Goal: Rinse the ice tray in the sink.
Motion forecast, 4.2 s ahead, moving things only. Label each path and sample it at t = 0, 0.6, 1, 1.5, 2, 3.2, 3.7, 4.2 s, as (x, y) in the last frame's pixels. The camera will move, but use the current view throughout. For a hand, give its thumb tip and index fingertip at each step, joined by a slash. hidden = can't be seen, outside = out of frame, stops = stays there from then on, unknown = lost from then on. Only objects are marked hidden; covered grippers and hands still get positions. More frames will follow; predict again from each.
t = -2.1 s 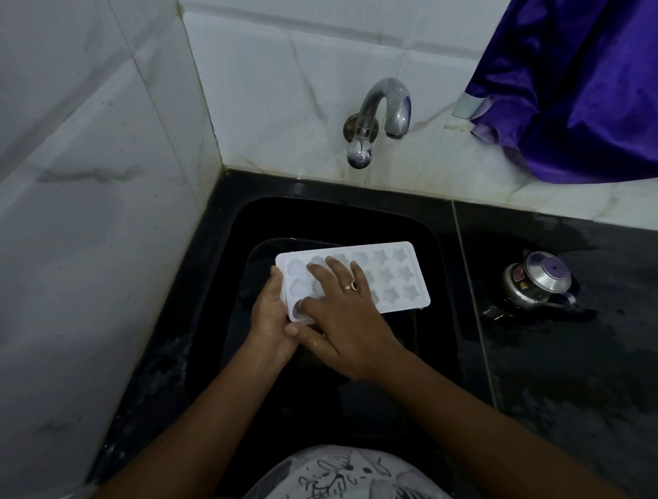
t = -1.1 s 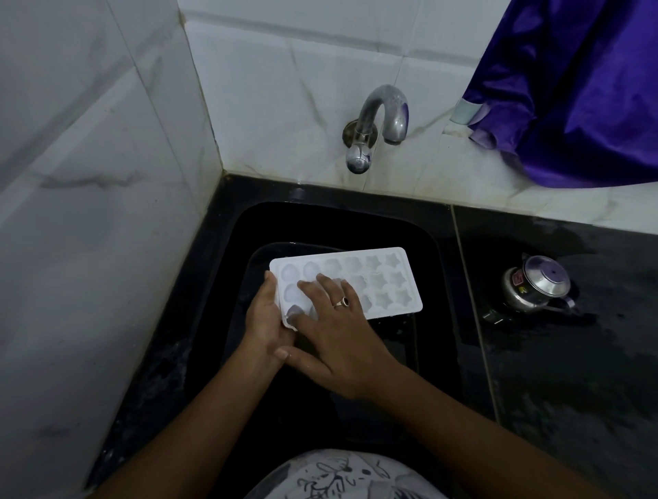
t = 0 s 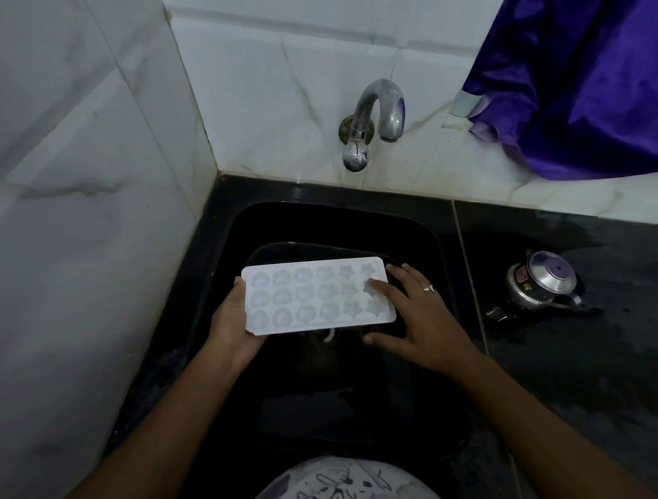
white plastic ice tray: (318, 295) (331, 282) (341, 270) (342, 257) (313, 252) (318, 253) (356, 251) (355, 244)
left hand: (240, 277)/(270, 281) (248, 254)/(281, 262) (277, 238)/(301, 250) (266, 239)/(267, 223) (253, 229)/(269, 229) (254, 236)/(271, 237) (305, 213)/(341, 221) (349, 219)/(366, 232)
right hand: (367, 332)/(372, 282) (385, 282)/(384, 274) (397, 250)/(394, 265) (408, 256)/(401, 255) (377, 234)/(375, 236) (371, 218)/(365, 228) (388, 229)/(397, 240) (360, 230)/(369, 227)

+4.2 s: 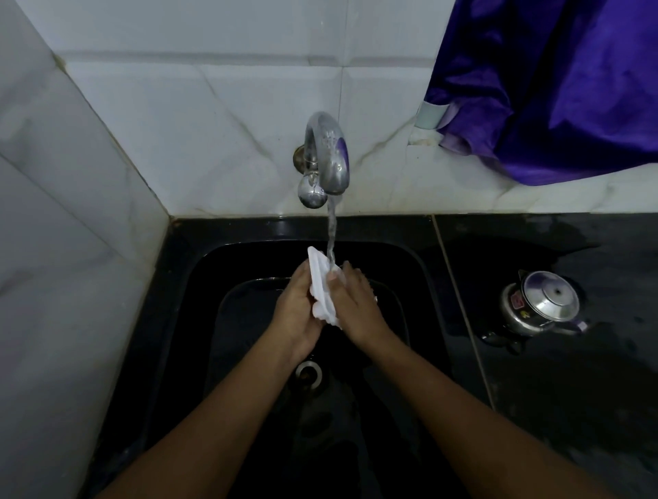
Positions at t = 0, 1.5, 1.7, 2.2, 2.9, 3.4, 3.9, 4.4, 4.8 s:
white plastic ice tray: (327, 289) (355, 301) (352, 293) (329, 303) (314, 308) (322, 316) (342, 317) (320, 316) (307, 316)
left hand: (314, 264)/(336, 274) (297, 271)/(319, 272) (287, 270)/(309, 265) (273, 279)/(292, 269) (258, 286)/(280, 274) (268, 294)/(299, 289) (285, 293)/(313, 292) (266, 292)/(294, 283) (245, 294)/(272, 281)
right hand: (329, 274)/(342, 262) (325, 306)/(332, 271) (314, 326)/(319, 285) (312, 305)/(324, 279) (305, 312)/(321, 285) (306, 295)/(301, 289) (307, 296)/(295, 291) (316, 313)/(327, 291) (321, 298)/(342, 285)

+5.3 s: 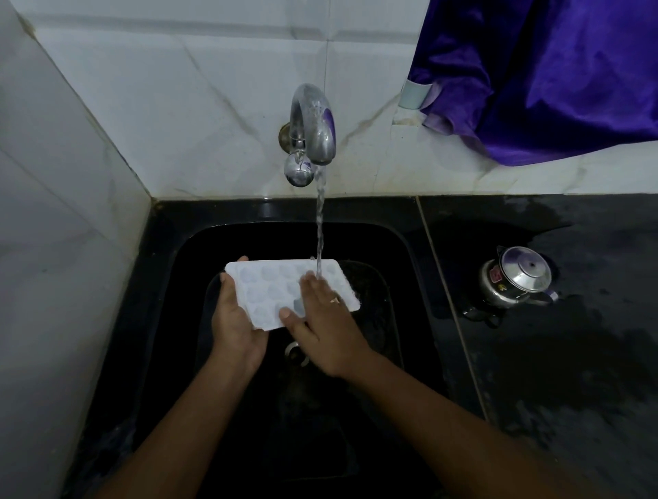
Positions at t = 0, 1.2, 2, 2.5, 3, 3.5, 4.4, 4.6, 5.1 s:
white plastic ice tray: (292, 292) (273, 283) (280, 274) (296, 270) (309, 270) (316, 270) (319, 269) (328, 273) (314, 277)
left hand: (227, 273)/(255, 260) (205, 270)/(231, 255) (218, 256)/(240, 243) (235, 247)/(258, 240) (255, 247)/(275, 240) (259, 250)/(285, 244) (267, 245)/(288, 240) (270, 246)/(290, 241) (255, 251)/(275, 244)
right hand: (292, 307)/(312, 277) (283, 305)/(307, 280) (303, 293)/(325, 280) (325, 299)/(321, 289) (308, 298)/(304, 303) (297, 300)/(288, 274) (299, 297)/(301, 268) (297, 286)/(304, 257) (300, 291)/(310, 262)

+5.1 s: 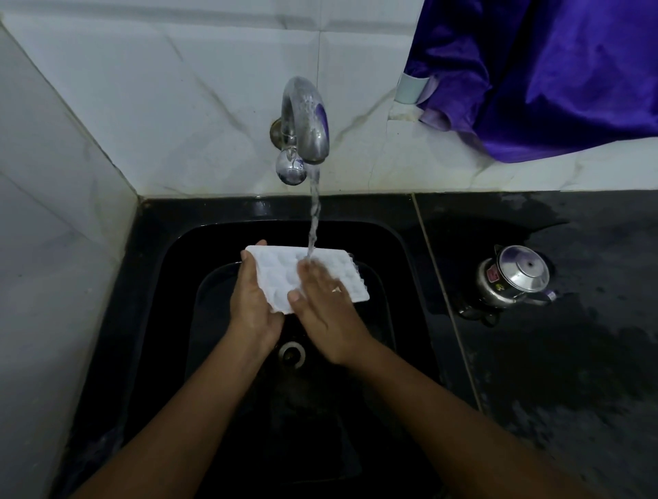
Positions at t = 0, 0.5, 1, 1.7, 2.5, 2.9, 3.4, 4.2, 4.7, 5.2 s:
white plastic ice tray: (307, 278) (298, 289) (287, 286) (234, 298) (269, 313) (285, 288) (277, 295) (288, 301) (331, 297) (344, 295)
left hand: (246, 252)/(267, 244) (237, 263)/(258, 252) (225, 261)/(249, 249) (151, 290)/(181, 277) (174, 274)/(231, 275) (262, 281)/(270, 270) (253, 289)/(260, 277) (269, 291)/(277, 277) (299, 287)/(298, 272) (307, 267)/(314, 275)
right hand: (293, 293)/(304, 263) (293, 277)/(317, 258) (276, 282)/(299, 258) (311, 271)/(296, 280) (319, 278)/(313, 297) (321, 295)/(315, 305) (310, 280)/(301, 288) (314, 279)/(306, 285) unknown

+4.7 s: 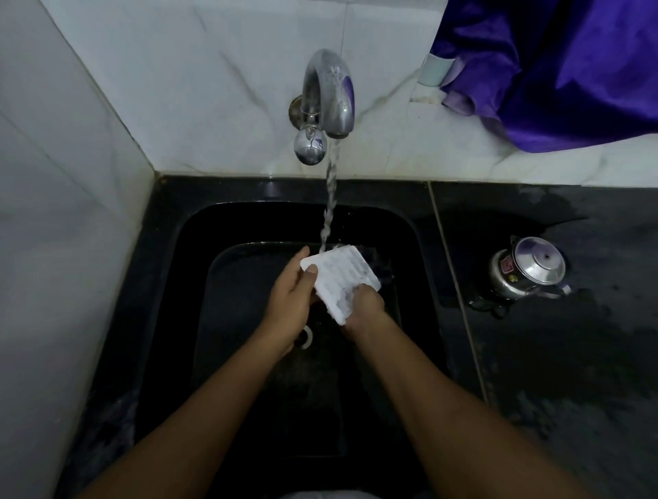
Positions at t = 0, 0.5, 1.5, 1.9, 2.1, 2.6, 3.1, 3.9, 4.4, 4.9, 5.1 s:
white plastic ice tray: (342, 280) (355, 279) (340, 317) (330, 291) (332, 276) (322, 280) (320, 282) (314, 284) (321, 264) (315, 272) (324, 267)
left hand: (312, 268)/(311, 253) (320, 248)/(327, 258) (300, 246)/(311, 250) (274, 230)/(299, 259) (268, 235)/(300, 252) (259, 249)/(286, 244) (253, 241)/(287, 240) (243, 237)/(284, 236) (260, 255)/(275, 253) (265, 251)/(302, 254) (275, 236)/(319, 238)

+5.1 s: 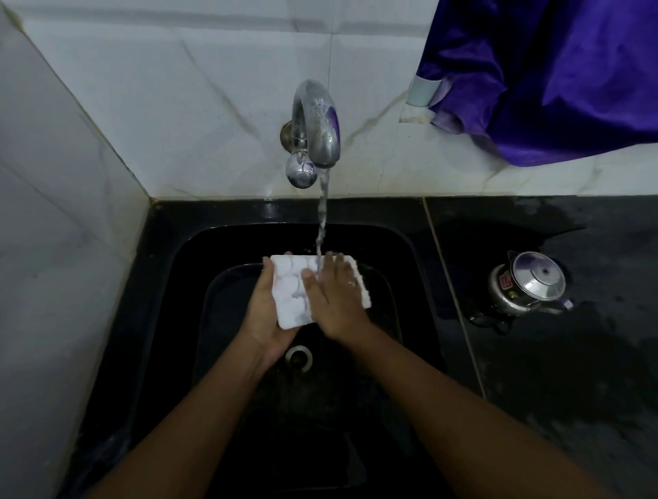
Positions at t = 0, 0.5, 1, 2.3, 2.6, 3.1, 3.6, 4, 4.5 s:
white plastic ice tray: (320, 289) (343, 293) (334, 288) (348, 285) (354, 283) (347, 281) (326, 288) (305, 292) (306, 294)
left hand: (269, 260)/(314, 260) (292, 250)/(337, 259) (291, 240)/(330, 250) (284, 248)/(334, 258) (289, 253)/(339, 264) (301, 247)/(335, 252) (272, 264)/(298, 258) (263, 267)/(281, 255) (263, 271)/(283, 262)
right hand: (309, 272)/(331, 255) (326, 253)/(344, 247) (315, 246)/(325, 241) (311, 286)/(319, 253) (313, 303)/(319, 264) (318, 263)/(327, 237) (306, 267)/(329, 243) (288, 280)/(311, 262) (295, 261)/(330, 255)

